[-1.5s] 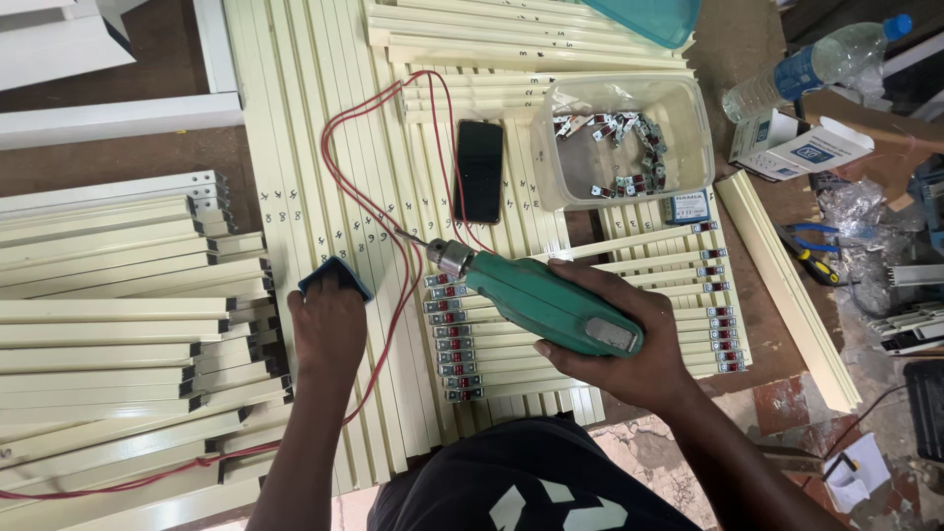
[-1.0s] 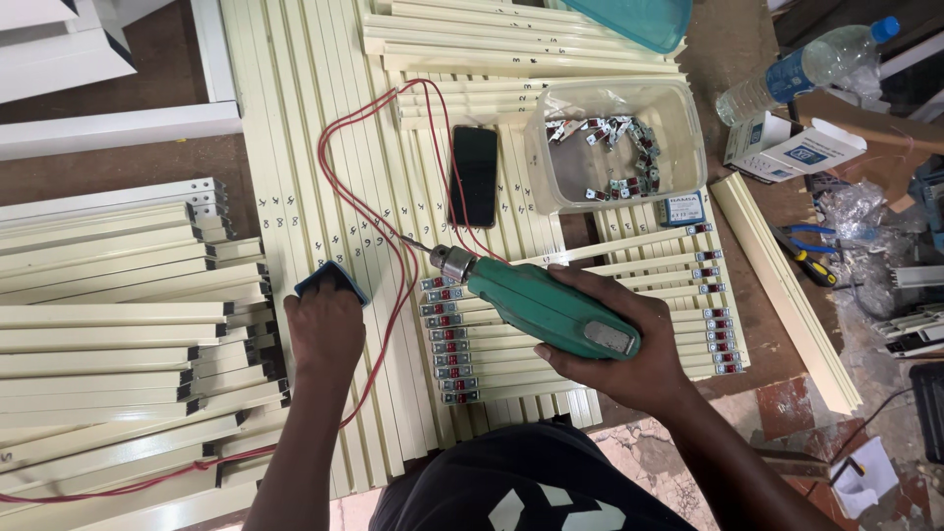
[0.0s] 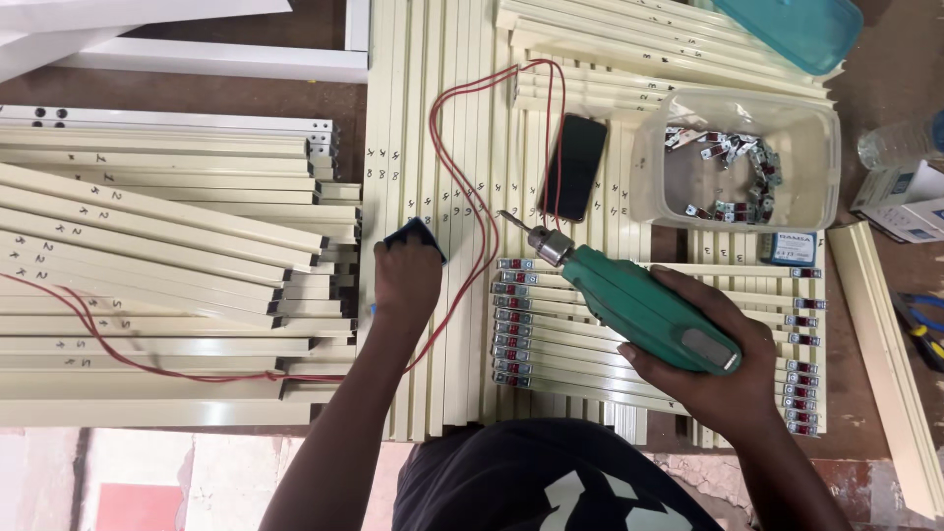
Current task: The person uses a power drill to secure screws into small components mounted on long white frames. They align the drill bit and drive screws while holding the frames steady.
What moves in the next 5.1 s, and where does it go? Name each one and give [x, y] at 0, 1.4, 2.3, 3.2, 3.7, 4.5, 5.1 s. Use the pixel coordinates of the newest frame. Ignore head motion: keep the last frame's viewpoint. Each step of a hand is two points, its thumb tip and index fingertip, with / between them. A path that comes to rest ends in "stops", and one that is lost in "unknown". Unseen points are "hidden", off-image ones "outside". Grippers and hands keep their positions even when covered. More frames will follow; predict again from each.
green power drill: [637, 307] [586, 331] [587, 325] [535, 347] [515, 341] [508, 336] [560, 328]
left hand: [423, 266]/[422, 272] [427, 269]/[464, 261] [453, 400]/[452, 391] [457, 376]/[454, 352] [454, 366]/[453, 365] [455, 363]/[453, 365] [446, 348]/[452, 333]
right hand: [627, 354]/[659, 276] [596, 381]/[600, 304] [604, 367]/[588, 286] [557, 384]/[526, 317] [543, 370]/[504, 311] [544, 335]/[478, 320] [576, 375]/[556, 295]

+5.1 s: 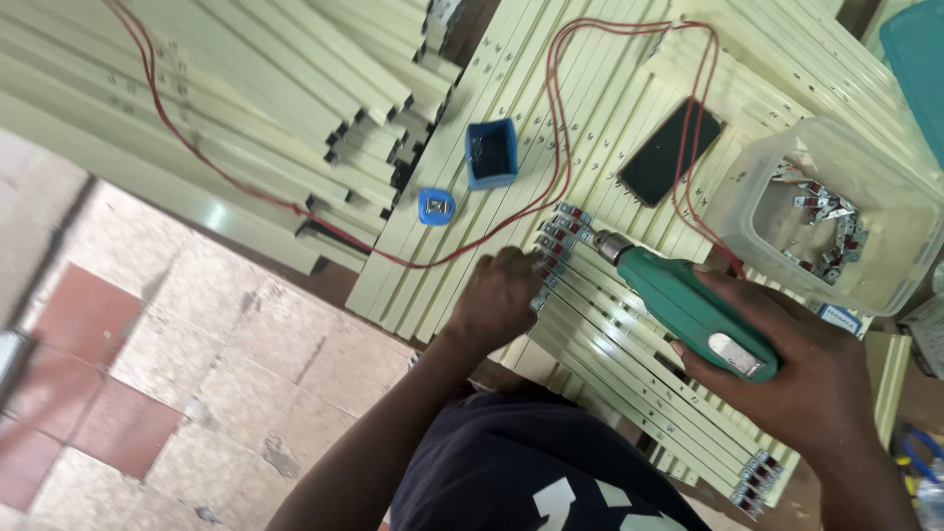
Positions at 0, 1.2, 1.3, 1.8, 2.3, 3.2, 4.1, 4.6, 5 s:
green power drill: [684, 308] [697, 324] [695, 322] [692, 326] [665, 335] [646, 325] [601, 347] [589, 345] [579, 340]
left hand: [520, 298]/[529, 286] [459, 196]/[457, 204] [461, 193]/[462, 202] [468, 194]/[488, 176] [498, 233]/[525, 221] [490, 235]/[524, 233] [509, 346]/[509, 337] stops
right hand: [680, 359]/[698, 274] [687, 374]/[726, 290] [683, 372]/[722, 291] [681, 374]/[718, 291] [659, 382]/[686, 301] [640, 370]/[664, 294] [615, 388]/[606, 315] [603, 384]/[589, 310] [598, 378]/[564, 310]

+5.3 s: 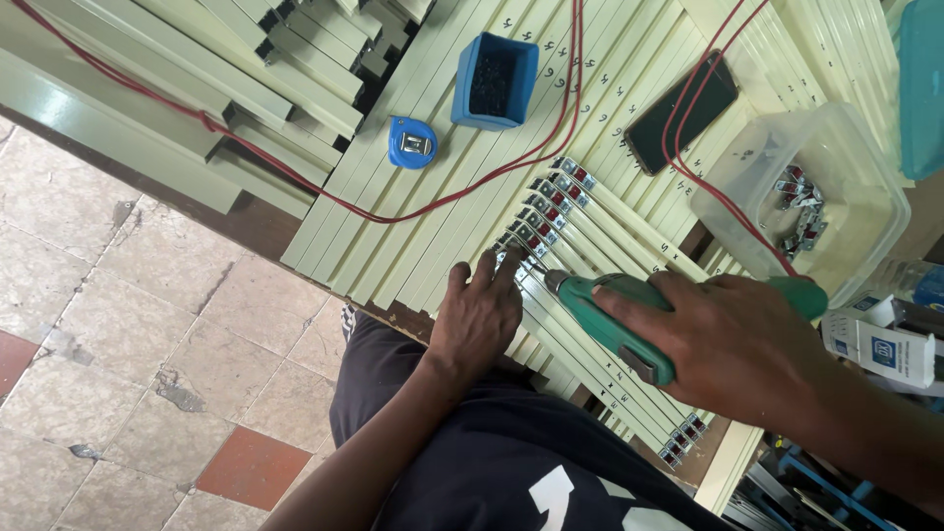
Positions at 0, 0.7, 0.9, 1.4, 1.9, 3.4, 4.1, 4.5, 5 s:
green power drill: [617, 322] [615, 312] [635, 335] [770, 321] [780, 326] [712, 338] [695, 340] [708, 339] [639, 353]
left hand: [507, 307]/[502, 292] [515, 310]/[505, 305] [512, 306]/[502, 303] [481, 137]/[479, 114] [450, 116]/[447, 121] [503, 219]/[533, 204] [497, 227]/[533, 224] [500, 300]/[513, 290] [495, 335]/[497, 304]
right hand: [660, 362]/[596, 289] [657, 364]/[601, 283] [659, 390]/[621, 302] [735, 359]/[807, 285] [743, 364]/[814, 294] [694, 386]/[739, 306] [681, 388]/[715, 306] [692, 384]/[731, 305] [646, 396]/[650, 317]

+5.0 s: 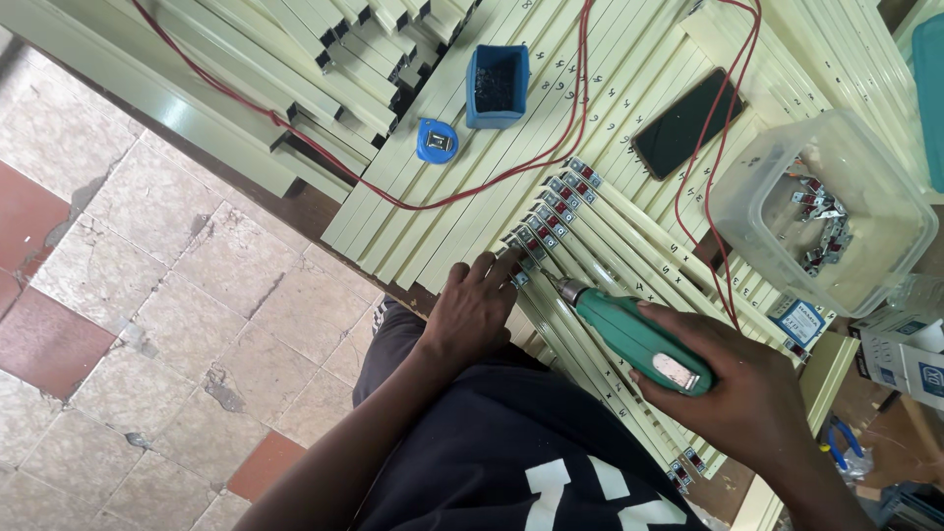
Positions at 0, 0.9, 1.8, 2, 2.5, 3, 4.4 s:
green power drill: [636, 338] [616, 329] [606, 325] [610, 333] [614, 329] [692, 335] [754, 334]
left hand: [501, 323]/[505, 294] [510, 306]/[505, 294] [514, 316]/[514, 296] [523, 318]/[518, 298] [511, 312]/[508, 296] [502, 303]/[505, 285] [540, 249]/[570, 184]
right hand: [640, 380]/[648, 302] [619, 377]/[615, 295] [634, 363]/[599, 295] [675, 359]/[605, 308] [647, 387]/[604, 304] [686, 383]/[710, 294] [735, 371]/[780, 293]

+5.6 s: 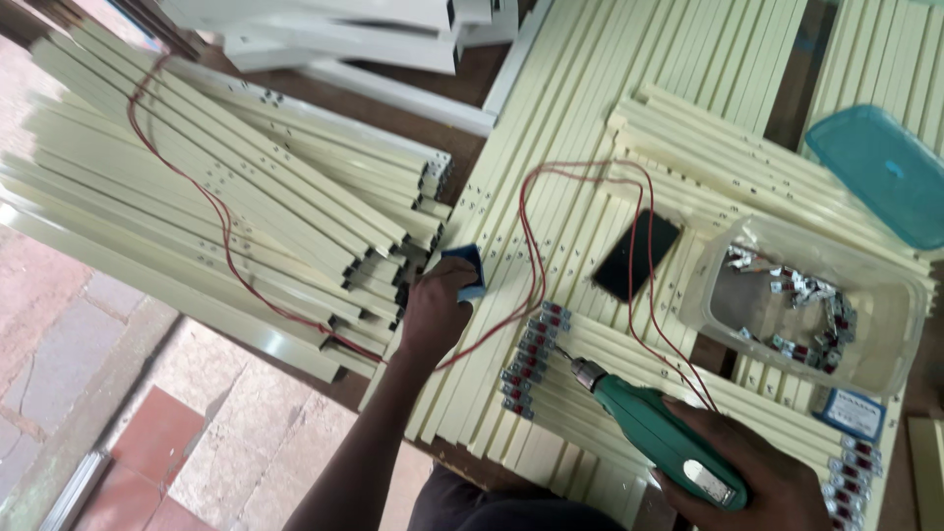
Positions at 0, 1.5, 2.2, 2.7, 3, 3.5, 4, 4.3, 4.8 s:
green power drill: [661, 435] [622, 429] [590, 438] [586, 444] [584, 442] [584, 441] [575, 421] [585, 427] [582, 414]
left hand: [459, 303]/[469, 283] [472, 383]/[508, 364] [503, 454]/[504, 435] [501, 437]/[501, 425] [502, 440]/[500, 433] [508, 438]/[505, 431] [512, 435]/[506, 426] stops
right hand: [662, 477]/[678, 403] [629, 473]/[626, 394] [603, 478]/[589, 403] [603, 490]/[582, 410] [600, 486]/[578, 407] [598, 481]/[579, 407] [605, 464]/[562, 392] [632, 457]/[568, 400] [624, 456]/[562, 385]

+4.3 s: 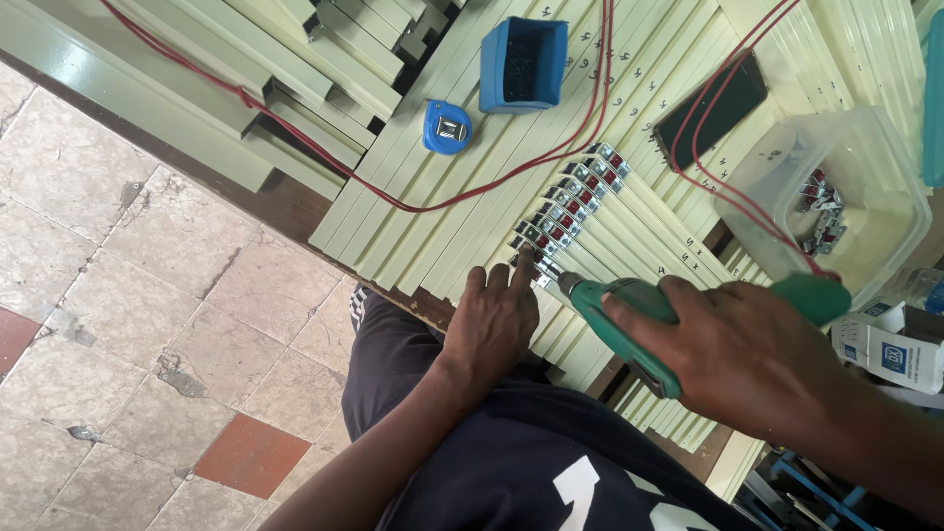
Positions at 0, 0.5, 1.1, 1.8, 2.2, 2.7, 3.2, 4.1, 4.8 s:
green power drill: [628, 326] [632, 314] [773, 359] [817, 356] [811, 366] hidden hidden [715, 384] [680, 373]
left hand: [519, 309]/[512, 297] [514, 310]/[508, 301] [526, 321]/[526, 302] [553, 350]/[563, 342] [537, 264]/[581, 233] [546, 162]/[532, 111] [548, 127]/[538, 97] [488, 206]/[512, 188] [500, 253]/[535, 233]
right hand: [681, 366]/[612, 294] [673, 363]/[614, 277] [746, 406]/[802, 324] [784, 396]/[856, 324] [774, 405]/[843, 331] [643, 335]/[668, 264] [527, 282]/[517, 205] [695, 405]/[725, 337] [664, 414]/[702, 335]

